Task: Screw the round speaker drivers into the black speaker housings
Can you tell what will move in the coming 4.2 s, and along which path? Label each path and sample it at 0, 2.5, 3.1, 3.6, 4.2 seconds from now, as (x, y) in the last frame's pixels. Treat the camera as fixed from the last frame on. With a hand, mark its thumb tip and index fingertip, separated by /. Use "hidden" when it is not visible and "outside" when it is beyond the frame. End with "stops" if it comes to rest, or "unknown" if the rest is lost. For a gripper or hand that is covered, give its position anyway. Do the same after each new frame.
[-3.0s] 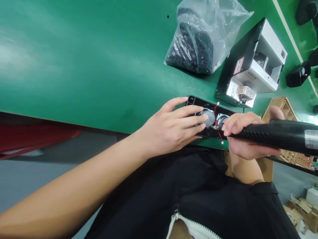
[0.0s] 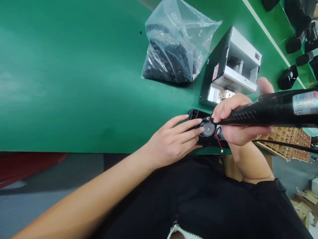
black electric screwdriver: (271, 111) (285, 86) (262, 149) (248, 141) (246, 141)
black speaker housing: (215, 129) (214, 130) (213, 129) (208, 128) (208, 129)
left hand: (199, 140)/(198, 141) (200, 142)/(197, 107) (201, 145)/(197, 107) stops
right hand: (279, 137)/(255, 87) (293, 94)/(282, 43) (285, 181)/(273, 120) (267, 180)/(247, 115) (241, 176)/(245, 117)

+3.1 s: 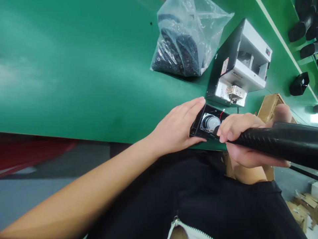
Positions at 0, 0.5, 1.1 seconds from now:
black electric screwdriver: (276, 141) (260, 134) (256, 135)
right hand: (299, 175)/(291, 111) (277, 175)/(260, 108) (249, 170)/(256, 111)

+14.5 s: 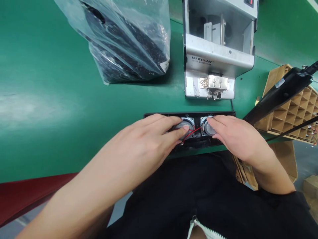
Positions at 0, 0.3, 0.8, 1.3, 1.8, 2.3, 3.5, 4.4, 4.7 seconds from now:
black electric screwdriver: (276, 96) (276, 96) (274, 95) (306, 106) (300, 110) (299, 106) hidden outside hidden
black speaker housing: (191, 133) (191, 133) (191, 133) (175, 132) (155, 130) (156, 126) (157, 130) stops
round speaker driver: (209, 126) (209, 126) (212, 126) (212, 126) (192, 125) (192, 124) (196, 123) stops
right hand: (216, 132)/(205, 123) (220, 134)/(208, 122) (265, 114)/(274, 92) outside/(288, 83) outside/(295, 75) outside/(307, 78) unknown

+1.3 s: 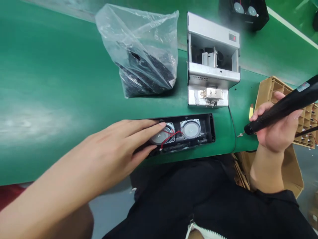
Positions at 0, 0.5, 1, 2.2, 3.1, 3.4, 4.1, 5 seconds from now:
black electric screwdriver: (283, 108) (279, 111) (273, 107) hidden (266, 62) (270, 45) (261, 101) (240, 98)
black speaker housing: (178, 134) (162, 132) (163, 129) (162, 134) stops
right hand: (297, 108)/(269, 91) (299, 110)/(274, 84) (311, 112)/(277, 86) unknown

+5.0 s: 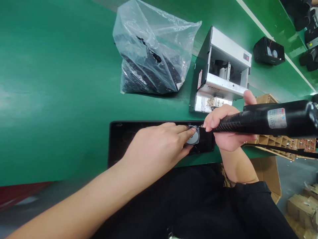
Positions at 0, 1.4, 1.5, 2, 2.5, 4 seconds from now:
black electric screwdriver: (263, 119) (244, 113) (279, 117) (304, 114) (303, 91) (259, 154)
right hand: (256, 150)/(245, 96) (234, 138)/(219, 98) (270, 137)/(256, 100) outside outside/(268, 57) (273, 194)/(253, 132)

